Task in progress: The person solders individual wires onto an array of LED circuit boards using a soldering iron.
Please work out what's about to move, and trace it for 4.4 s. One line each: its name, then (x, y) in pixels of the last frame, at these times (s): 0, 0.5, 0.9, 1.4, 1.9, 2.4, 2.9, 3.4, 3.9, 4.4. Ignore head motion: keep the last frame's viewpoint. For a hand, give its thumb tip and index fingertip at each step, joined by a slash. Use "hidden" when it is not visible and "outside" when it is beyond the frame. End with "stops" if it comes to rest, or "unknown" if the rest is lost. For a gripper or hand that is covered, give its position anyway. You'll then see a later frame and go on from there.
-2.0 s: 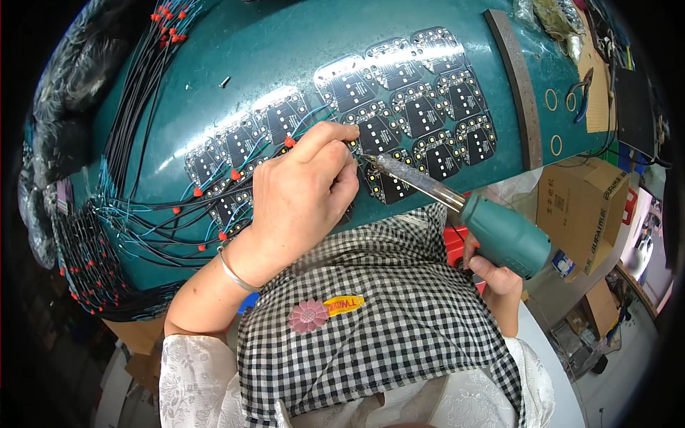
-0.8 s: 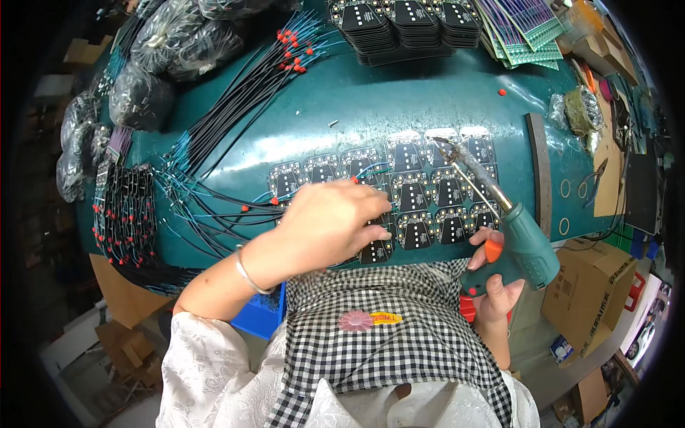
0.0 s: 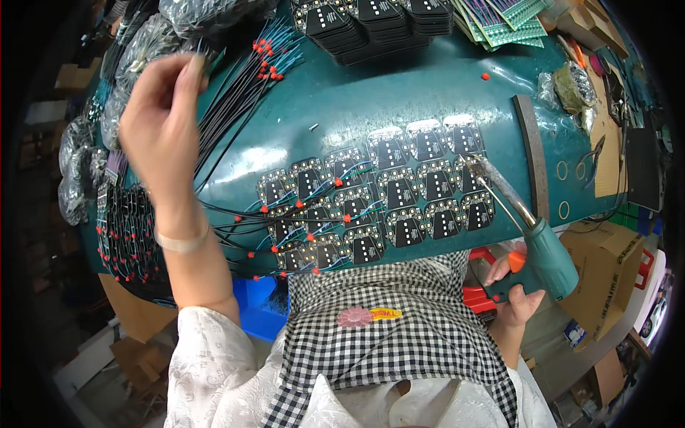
green soldering gun: (544, 248) (506, 280) (492, 280) (487, 281) (489, 286) (503, 284) (490, 285) (485, 289) (520, 268) (540, 241)
black wire with red connector: (199, 118) (283, 229) (284, 233) (285, 233) (286, 233) (285, 233) (285, 232) (286, 233) (282, 232) (288, 242)
left hand: (204, 63)/(209, 59) (384, 233)/(384, 230) (381, 233)/(378, 232) (384, 234)/(378, 234) (386, 234)/(379, 234) (384, 248)/(384, 243) (382, 240)/(381, 238) (383, 240)/(382, 239) (381, 240)/(381, 237) (289, 111)/(284, 103)
right hand: (516, 289)/(522, 237) (497, 328)/(500, 278) (482, 326)/(488, 281) (474, 324)/(478, 286) (475, 320)/(482, 290) (492, 321)/(496, 283) (480, 317)/(483, 297) (470, 319)/(477, 293) (501, 314)/(506, 266) (517, 292)/(519, 241)

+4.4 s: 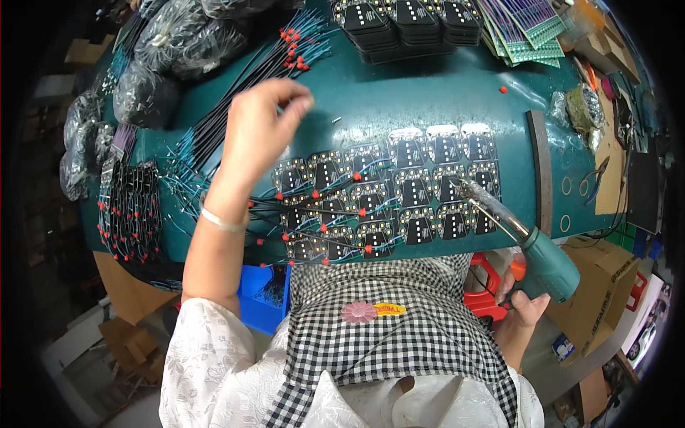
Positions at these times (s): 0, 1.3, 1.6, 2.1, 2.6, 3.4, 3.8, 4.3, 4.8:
green soldering gun: (541, 251) (512, 254) (507, 250) (519, 249) (529, 255) (519, 251) (510, 253) (506, 255) (539, 245)
black wire with red connector: hidden (310, 187) (312, 188) (315, 187) (319, 188) (327, 184) (328, 183) (330, 184) (308, 197)
left hand: (311, 104)/(306, 95) (417, 181)/(412, 179) (416, 180)/(412, 178) (417, 180)/(413, 177) (419, 184)/(419, 179) (426, 183)/(422, 181) (425, 182)/(421, 182) (428, 180)/(424, 181) (410, 188)/(411, 180)
right hand: (516, 298)/(521, 250) (491, 291)/(501, 265) (486, 287)/(494, 267) (496, 287)/(505, 249) (506, 295)/(515, 256) (498, 287)/(507, 256) (490, 292)/(499, 261) (487, 288)/(498, 262) (520, 283)/(525, 241)

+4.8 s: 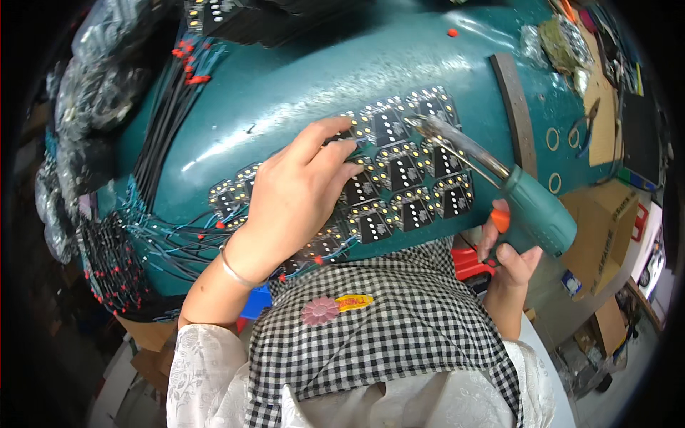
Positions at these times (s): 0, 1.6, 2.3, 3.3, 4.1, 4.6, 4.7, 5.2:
green soldering gun: (524, 198) (507, 237) (489, 234) (511, 235) (490, 239) (486, 241) (486, 241) (522, 201)
black wire with red connector: (244, 203) (271, 191) stops
black wire with red connector: hidden (261, 218) (265, 205) stops
left hand: (349, 164)/(346, 155) (373, 200)/(364, 199) (375, 178)/(365, 178) (373, 179)/(367, 179) (372, 184)/(369, 184) (376, 186)/(368, 188) (374, 186)/(368, 188) (370, 192)/(363, 178)
right hand: (506, 248)/(506, 193) (490, 286)/(496, 230) (471, 280)/(476, 241) (490, 279)/(497, 230) (477, 278)/(478, 254) (468, 270)/(472, 256) (469, 271)/(472, 255) (498, 257)/(491, 196)

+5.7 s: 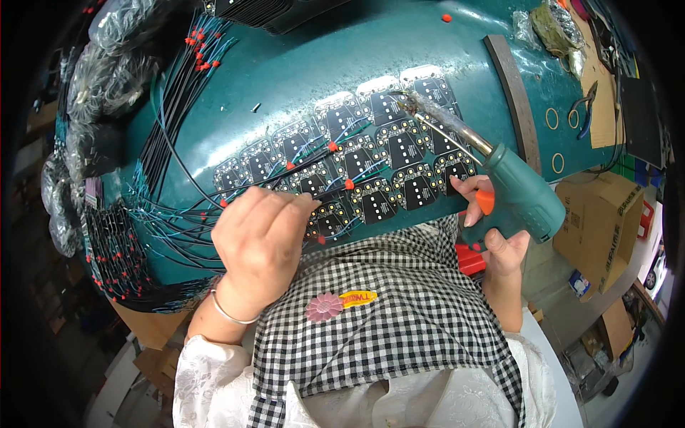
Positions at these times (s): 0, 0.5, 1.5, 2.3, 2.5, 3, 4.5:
green soldering gun: (511, 177) (514, 180) (532, 207) (507, 247) (507, 247) (496, 246) (503, 251)
black wire with red connector: hidden hidden (166, 127) (278, 213) (282, 213) (287, 214) (290, 216)
left hand: (304, 204)/(306, 199) (291, 217)/(288, 206) (155, 90)/(161, 80) (379, 194)/(377, 193) (385, 195)/(380, 194) (387, 195)/(379, 197) (391, 200)/(383, 199)
right hand: (493, 237)/(487, 171) (490, 234)/(493, 171) (507, 258)/(505, 200) (496, 297)/(495, 245) (495, 298)/(497, 244) (484, 291)/(486, 250) (491, 294)/(494, 256)

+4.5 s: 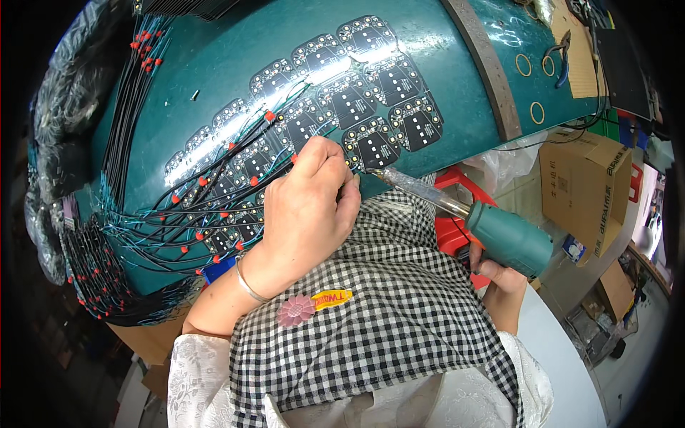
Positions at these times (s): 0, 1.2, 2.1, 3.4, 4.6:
green soldering gun: (489, 225) (534, 169) (517, 129) (510, 152) (476, 157)
black wire with red connector: (244, 211) (240, 223) (226, 231) hidden hidden
black wire with red connector: hidden hidden (122, 141) (218, 178) (226, 166)
left hand: (352, 180)/(342, 180) (346, 178)/(342, 176) (162, 55)/(156, 61) (339, 83)/(326, 88) (336, 86)/(322, 89)
right hand: (481, 273)/(480, 231) (512, 227)/(505, 163) (486, 199)/(477, 131) (502, 216)/(492, 156) (464, 213)/(468, 170)

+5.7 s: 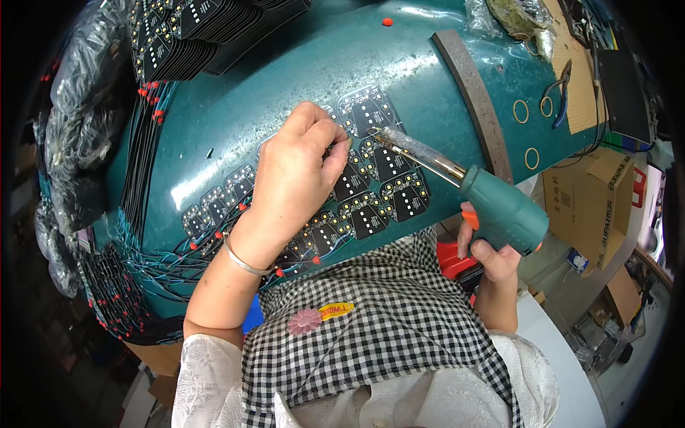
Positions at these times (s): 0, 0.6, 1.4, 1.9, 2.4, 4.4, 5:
green soldering gun: (486, 195) (476, 194) (511, 182) (496, 166) (500, 167) (478, 225) (502, 223)
black wire with red connector: (244, 203) (251, 195) (251, 195) (246, 211) (260, 182) stops
black wire with red connector: hidden hidden hidden hidden (132, 180) (259, 217) (258, 216)
left hand: (343, 144)/(340, 140) (348, 141)/(342, 139) (346, 141)/(341, 140) (327, 168)/(328, 158) (172, 95)/(168, 95) (359, 174)/(349, 178) (357, 174)/(349, 174)
right hand: (473, 248)/(471, 203) (465, 250)/(464, 205) (492, 240)/(475, 186) (483, 235)/(461, 168) (482, 225)/(465, 165) (467, 277)/(463, 236) (491, 273)/(481, 221)

